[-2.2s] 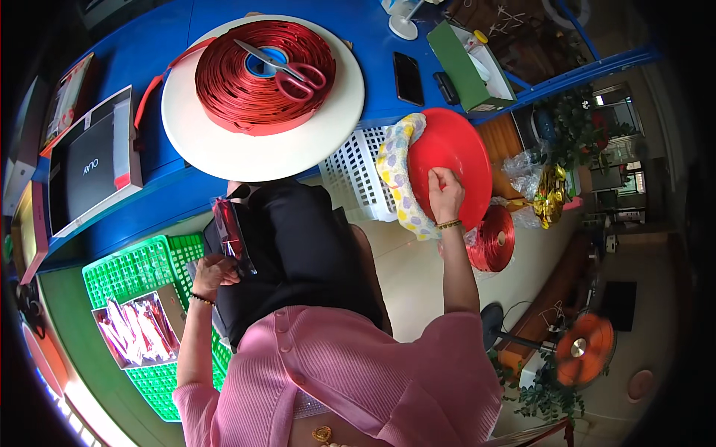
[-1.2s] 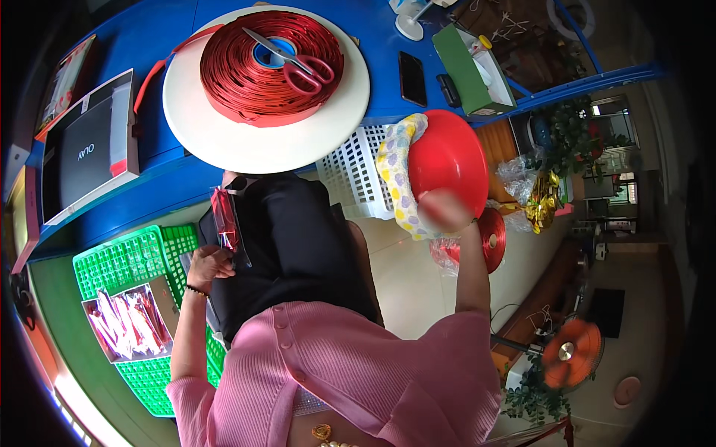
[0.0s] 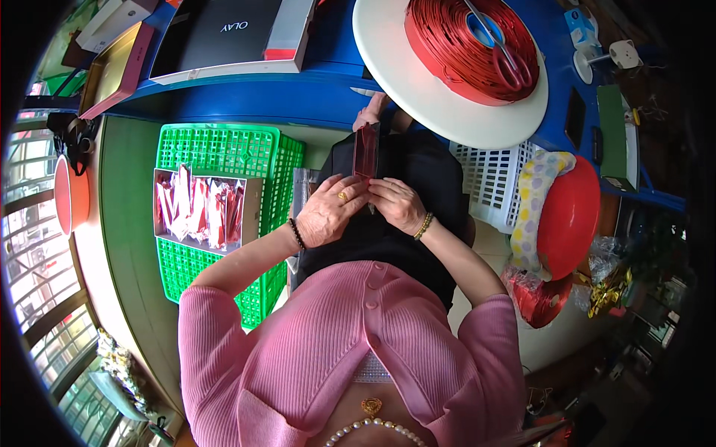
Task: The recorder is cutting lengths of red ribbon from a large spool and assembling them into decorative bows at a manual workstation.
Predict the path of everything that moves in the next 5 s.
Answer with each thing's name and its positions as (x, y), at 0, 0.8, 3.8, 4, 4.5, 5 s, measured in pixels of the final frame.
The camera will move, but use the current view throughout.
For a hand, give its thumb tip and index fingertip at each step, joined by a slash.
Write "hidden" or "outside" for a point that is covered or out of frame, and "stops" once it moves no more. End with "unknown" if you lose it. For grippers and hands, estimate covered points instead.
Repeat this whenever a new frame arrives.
left hand: (342, 209)/(363, 192) (352, 192)/(347, 193) (208, 217)/(175, 206) (201, 224)/(181, 208) (354, 15)/outside (362, 8)/(361, 10)

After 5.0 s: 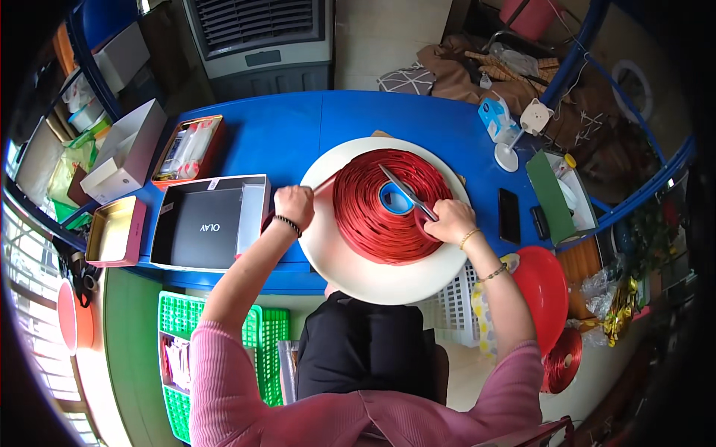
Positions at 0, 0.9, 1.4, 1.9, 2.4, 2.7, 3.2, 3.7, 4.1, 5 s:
red-handled scissors: (416, 201) (368, 207) (368, 209) (390, 198) (392, 187) (392, 187) (394, 269) (387, 291) (363, 308) (359, 284)
length of red ribbon: hidden (296, 336) (305, 245) (298, 266) (286, 316) (293, 314) (307, 270) (310, 277) (307, 287) (304, 308)
left hand: (303, 201)/(303, 203) (273, 441)/(267, 441) (310, 258)/(290, 230) (296, 271)/(289, 271) (269, 306)/(299, 317) (289, 327)/(290, 329) (302, 282)/(301, 277) (305, 270)/(303, 271) (310, 273)/(316, 273) (308, 297)/(314, 301)
right hand: (432, 223)/(440, 222) (389, 227)/(394, 209) (390, 231)/(397, 217) (413, 218)/(417, 203) (415, 204)/(418, 188) (415, 206)/(417, 190) (388, 292)/(398, 284) (393, 313)/(397, 310) (376, 327)/(383, 326) (373, 311)/(389, 295)

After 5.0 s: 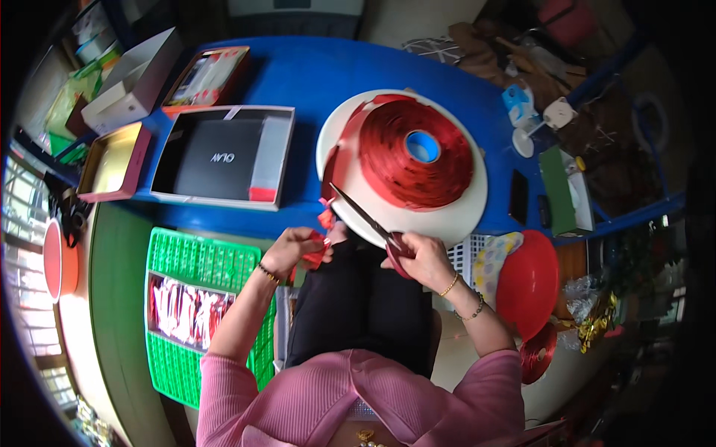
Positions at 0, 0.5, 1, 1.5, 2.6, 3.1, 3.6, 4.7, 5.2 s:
red-handled scissors: (380, 231) (414, 161) (426, 168) stops
length of red ribbon: (314, 251) (301, 244) (284, 241) (311, 262) (283, 219) (246, 205) (296, 218) (244, 208) (302, 220)
left hand: (321, 241)/(326, 245) (302, 236)/(309, 240) (273, 220)/(285, 213) (292, 259)/(295, 199) (256, 213)/(303, 207) (228, 177)/(257, 210) (306, 240)/(316, 203) (197, 161)/(220, 176) (313, 249)/(327, 213)
right hand: (386, 263)/(403, 249) (436, 180)/(443, 164) (298, 282)/(301, 268) (322, 261)/(327, 254) (319, 244)/(320, 238) (296, 296)/(294, 252) (317, 232)/(306, 221) (306, 282)/(307, 273) (318, 232)/(311, 222)

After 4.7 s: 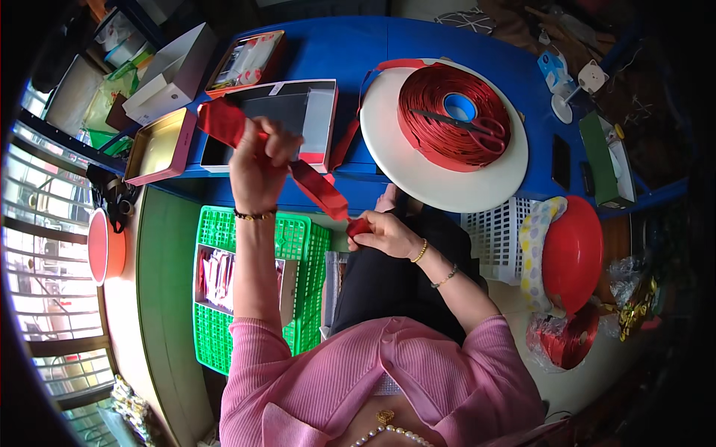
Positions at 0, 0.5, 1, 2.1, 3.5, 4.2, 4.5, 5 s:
length of red ribbon: (293, 165) (349, 173) (340, 178) (358, 193) (387, 254) (387, 286) (389, 298) (387, 277)
left hand: (248, 122)/(271, 133) (361, 199)/(374, 170) (356, 176)/(364, 189) (376, 202)/(379, 195) (395, 256)/(405, 275) (395, 281)/(404, 276) (401, 285)/(407, 282) (394, 269)/(401, 264)
right hand: (355, 240)/(355, 231) (365, 183)/(358, 174) (365, 217)/(361, 164) (367, 182)/(362, 177) (388, 232)/(384, 216) (397, 274)/(397, 252) (392, 269)/(387, 255) (400, 262)/(399, 250)

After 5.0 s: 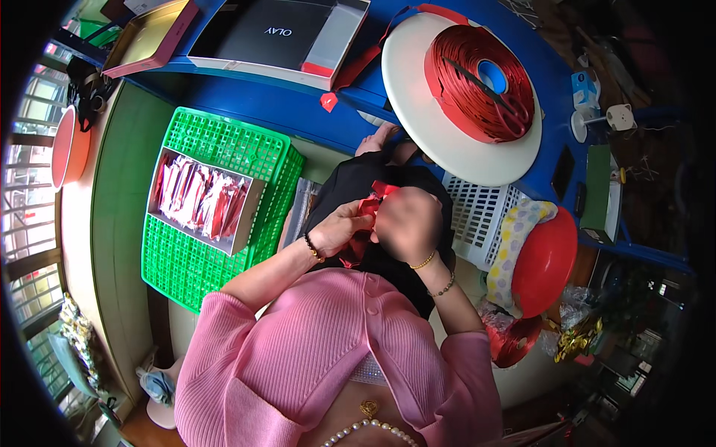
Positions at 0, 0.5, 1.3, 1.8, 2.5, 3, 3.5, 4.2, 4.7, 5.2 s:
length of red ribbon: (365, 223) (366, 212) (356, 206) (357, 211) (357, 219) (356, 240) (351, 191) (357, 186) (351, 182) (367, 153)
left hand: (374, 216)/(382, 213) (372, 206)/(380, 194) (369, 207)/(379, 206) (368, 206)/(367, 170) (371, 202)/(380, 202) (369, 217)/(376, 225) (350, 168)/(359, 169) (353, 165)/(362, 161) (338, 152)/(349, 152) (315, 84)/(314, 76)
right hand: (384, 211)/(388, 197) (380, 206)/(383, 205) (378, 193)/(385, 190) (370, 172)/(375, 170) (373, 198)/(377, 184) (369, 214)/(362, 202) (359, 217)/(350, 217) (359, 195)/(358, 204) (351, 204)/(365, 192) (369, 171)/(377, 173)

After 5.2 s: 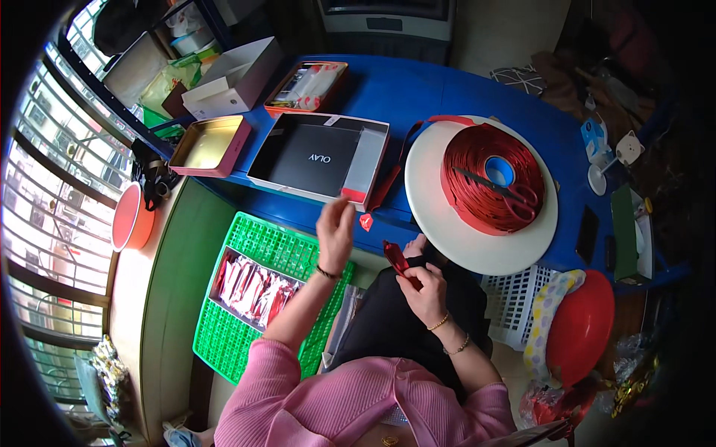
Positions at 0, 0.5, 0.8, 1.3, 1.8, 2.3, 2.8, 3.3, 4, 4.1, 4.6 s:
length of red ribbon: (398, 263) (408, 273) (408, 276) (422, 270) (405, 281) (406, 281) (401, 281) (388, 284) stops
small clear plastic bag: hidden hidden (357, 151) (368, 219) (382, 234) (385, 241) (385, 249) (371, 258) (381, 277) (382, 276) (385, 282)
left hand: (352, 208)/(350, 201) (348, 175)/(343, 174) (339, 169)/(336, 168) (357, 222)/(353, 235) (375, 248)/(372, 257) (387, 260)/(387, 264) (397, 257)/(406, 256) (382, 254)/(390, 255) (387, 267)/(399, 272) (392, 275)/(403, 278) (383, 268)/(399, 270)
right hand: (401, 277)/(408, 278) (408, 287)/(414, 287) (408, 291)/(416, 291) (422, 284)/(429, 284) (413, 296)/(419, 297) (410, 296)/(417, 299) (401, 299)/(408, 295) (405, 307)/(403, 293) (398, 304)/(398, 297) (399, 301)/(397, 295) (398, 306)/(406, 293)

